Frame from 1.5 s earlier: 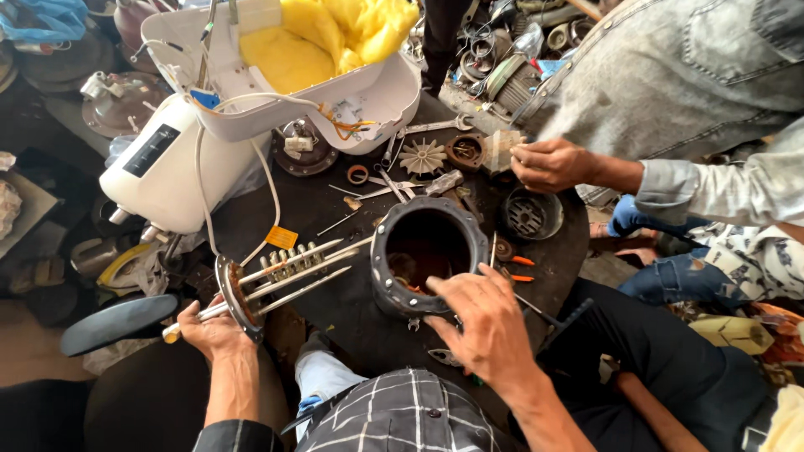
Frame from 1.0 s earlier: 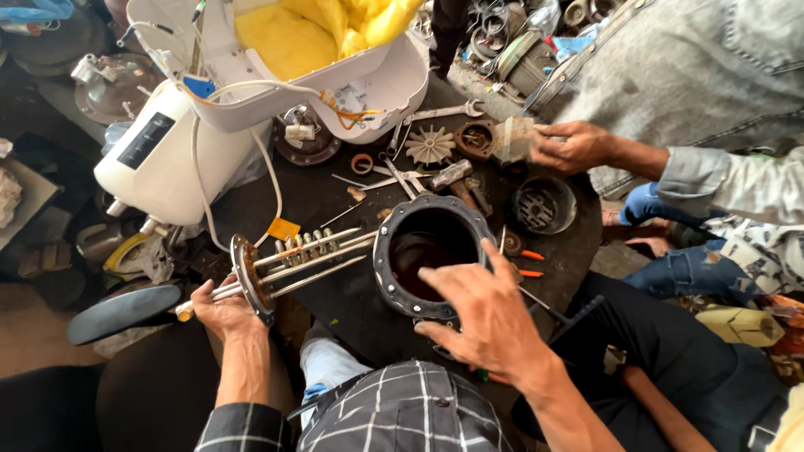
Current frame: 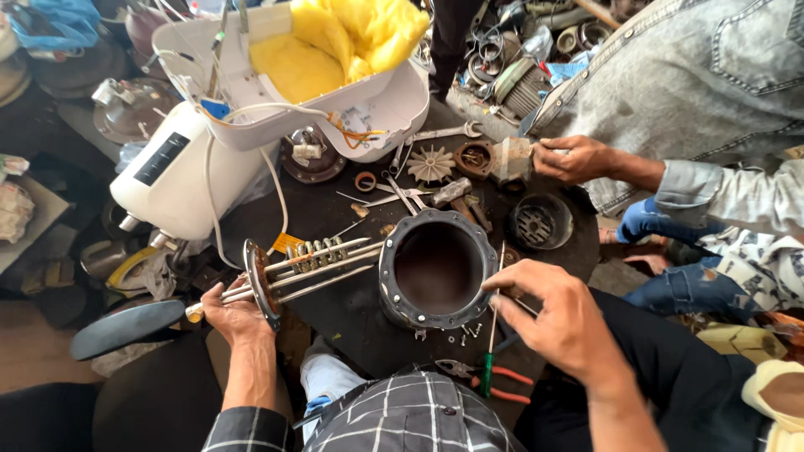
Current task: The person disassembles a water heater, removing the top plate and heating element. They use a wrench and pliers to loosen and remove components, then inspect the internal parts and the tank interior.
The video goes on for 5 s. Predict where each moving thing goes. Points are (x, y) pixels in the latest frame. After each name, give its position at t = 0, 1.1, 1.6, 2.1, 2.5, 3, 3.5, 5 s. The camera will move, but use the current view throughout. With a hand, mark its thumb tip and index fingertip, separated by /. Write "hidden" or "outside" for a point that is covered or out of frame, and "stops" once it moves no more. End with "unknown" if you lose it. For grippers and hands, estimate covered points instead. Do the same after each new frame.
heating element assembly with round flange plate: (263, 284) (226, 288) (289, 282) (337, 269) (367, 280) (370, 285) (359, 290) (373, 300)
T-handle socket wrench with dark grip: hidden hidden (475, 274) (475, 274) (475, 274) (475, 265) (479, 265) (396, 318)
left hand: (215, 286)/(242, 273) (167, 295)/(185, 268) (272, 268)/(258, 241) (347, 269)/(319, 202) (371, 299)/(352, 216) (376, 305)/(360, 227) (371, 314)/(353, 225) (381, 318)/(364, 234)
right hand: (486, 308)/(479, 289) (545, 315)/(547, 308) (480, 338)/(488, 314) (501, 323)/(521, 303) (536, 329)/(525, 316) (527, 325)/(509, 312) (541, 316)/(525, 301) (408, 302)/(344, 283)

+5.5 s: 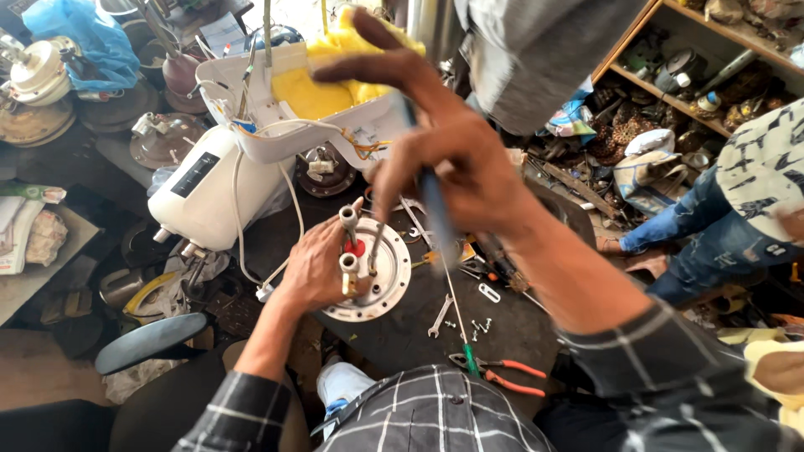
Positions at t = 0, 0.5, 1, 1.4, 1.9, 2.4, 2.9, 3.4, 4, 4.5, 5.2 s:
heating element assembly with round flange plate: (367, 270) (355, 270) (347, 268) (346, 263) (345, 262) (344, 263) (347, 262) (340, 258) (344, 238) (346, 236) (351, 234)
T-handle socket wrench with dark grip: (396, 201) (335, 171) (331, 184) (321, 175) (297, 151) (321, 173) (312, 153) (313, 169) (346, 141) (334, 123) (349, 108)
left hand: (367, 281)/(353, 208) (350, 284)/(348, 208) (345, 282)/(341, 204) (343, 278)/(337, 198) (343, 274)/(342, 209) (340, 277)/(337, 196) (341, 273)/(345, 202) (345, 279)/(337, 184) (342, 259)/(355, 192) (341, 257)/(350, 187) (346, 255)/(352, 176)
right hand: (374, 197)/(387, 211) (299, 107)/(286, 87) (308, 122)/(288, 108) (296, 118)/(262, 112) (295, 119)/(255, 100) (292, 155)/(273, 148) (295, 112)/(250, 71) (252, 114)/(238, 68) (327, 43)/outside (327, 37)/(346, 0) outside

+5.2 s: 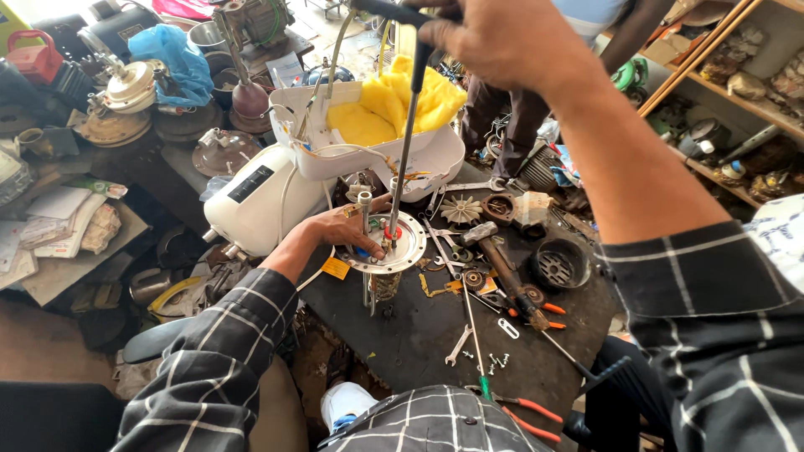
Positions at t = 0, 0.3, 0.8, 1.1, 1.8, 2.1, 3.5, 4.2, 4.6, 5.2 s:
heating element assembly with round flange plate: (386, 245) (388, 246) (389, 253) (394, 257) (405, 275) (456, 289) (475, 281) (475, 275) (481, 284) (478, 289)
T-handle socket wrench with dark grip: (410, 126) (402, 138) (564, 166) (585, 310) (479, 313) hidden (508, 335) stops
combination pliers with red-orange handles: (518, 411) (518, 411) (518, 411) (518, 411) (518, 411) (518, 411) (518, 411) (474, 443) (448, 419) (458, 329)
left hand: (379, 262)/(392, 193) (381, 262)/(393, 194) (382, 260)/(389, 201) (378, 258)/(390, 192) (394, 282)/(359, 234) (457, 326)/(394, 246) (471, 257)/(487, 267) (471, 248)/(483, 265) (477, 260)/(488, 272) (476, 270)/(489, 279)
right hand: (424, 35)/(431, 10) (404, 65)/(390, 35) (685, 124)/(674, 92) (665, 331)/(668, 323) (503, 339)/(499, 325) (481, 294)/(478, 276) (516, 438)/(533, 399) outside outside (448, 380)/(447, 367)

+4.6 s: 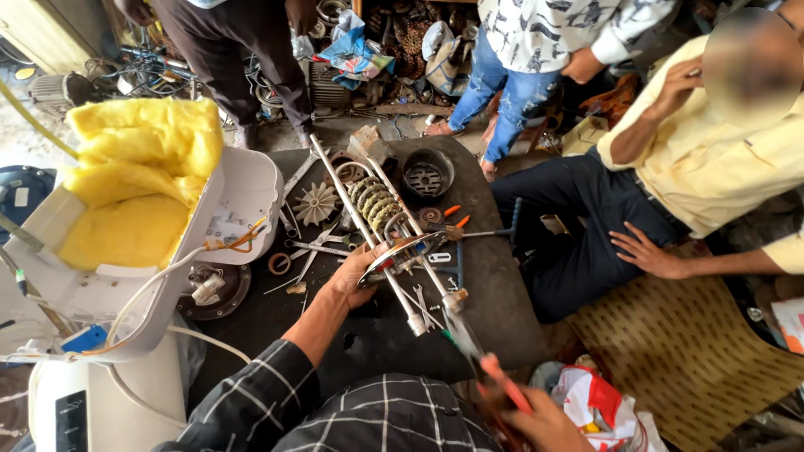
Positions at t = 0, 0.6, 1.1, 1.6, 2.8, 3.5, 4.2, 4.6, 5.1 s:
heating element assembly with round flange plate: (404, 255) (407, 261) (408, 264) (407, 272) (412, 271) (409, 270) (409, 268) (412, 273) (409, 275)
combination pliers with red-orange handles: (490, 374) (457, 341) (452, 346) (448, 345) (448, 340) (445, 341) (453, 344) stops
left hand: (385, 244)/(397, 238) (394, 253)/(403, 242) (396, 256)/(402, 247) (401, 265)/(405, 252) (400, 226)/(412, 230) (389, 230)/(409, 231) (391, 227)/(412, 231) (392, 231)/(410, 236) (394, 235)/(406, 244)
right hand: (511, 417)/(492, 395) (471, 360)/(457, 348) (466, 367)/(444, 339) (457, 376)/(451, 363) (456, 374)/(439, 368) (453, 369)/(434, 350) (463, 370)/(446, 338) (456, 361)/(451, 347) (460, 366)/(446, 363)

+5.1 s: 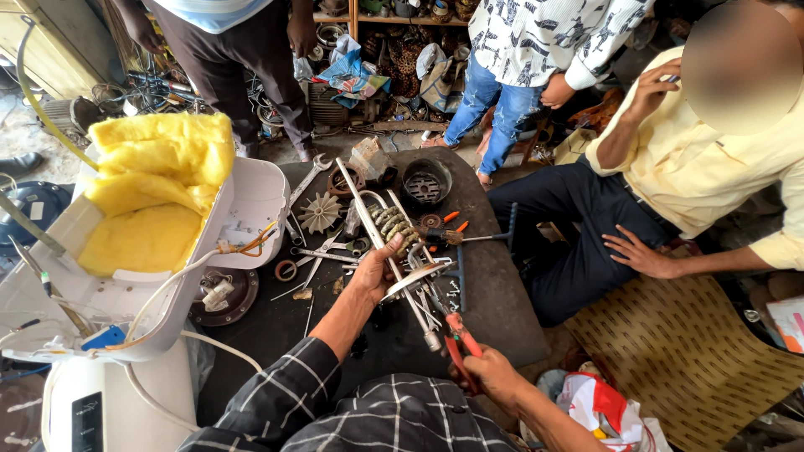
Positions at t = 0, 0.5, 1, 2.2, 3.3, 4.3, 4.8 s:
heating element assembly with round flange plate: (413, 276) (405, 267) (403, 265) (410, 260) (398, 308) (389, 279) (383, 278)
combination pliers with red-orange handles: (457, 338) (459, 330) (453, 324) (458, 332) (457, 339) (472, 308) (472, 308)
left hand: (398, 238)/(409, 247) (386, 229)/(408, 228) (383, 225)/(408, 224) (381, 227)/(397, 222) (351, 280)/(388, 277) (345, 251)/(349, 255) (333, 255)/(348, 258)
right hand: (464, 364)/(450, 363) (473, 357)/(445, 347) (461, 351)/(444, 346) (469, 362)/(452, 347) (397, 302)/(402, 280) (391, 272)/(388, 250) (389, 270)/(391, 254)

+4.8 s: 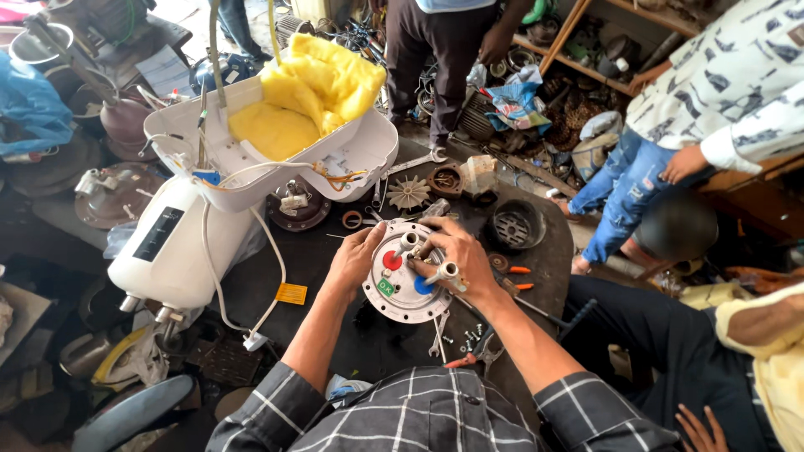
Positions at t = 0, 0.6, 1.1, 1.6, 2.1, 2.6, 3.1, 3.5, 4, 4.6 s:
heating element assembly with round flange plate: (408, 272) (406, 269) (408, 261) (428, 260) (438, 253) stops
left hand: (382, 225)/(393, 238) (379, 220)/(393, 230) (383, 213)/(393, 222) (404, 212)/(402, 217) (412, 208)/(410, 218) stops
right hand: (416, 266)/(428, 256) (416, 265)/(425, 250) (412, 258)/(416, 235) (437, 251)/(439, 238) (439, 243)/(443, 230) (448, 246)/(445, 228) stops

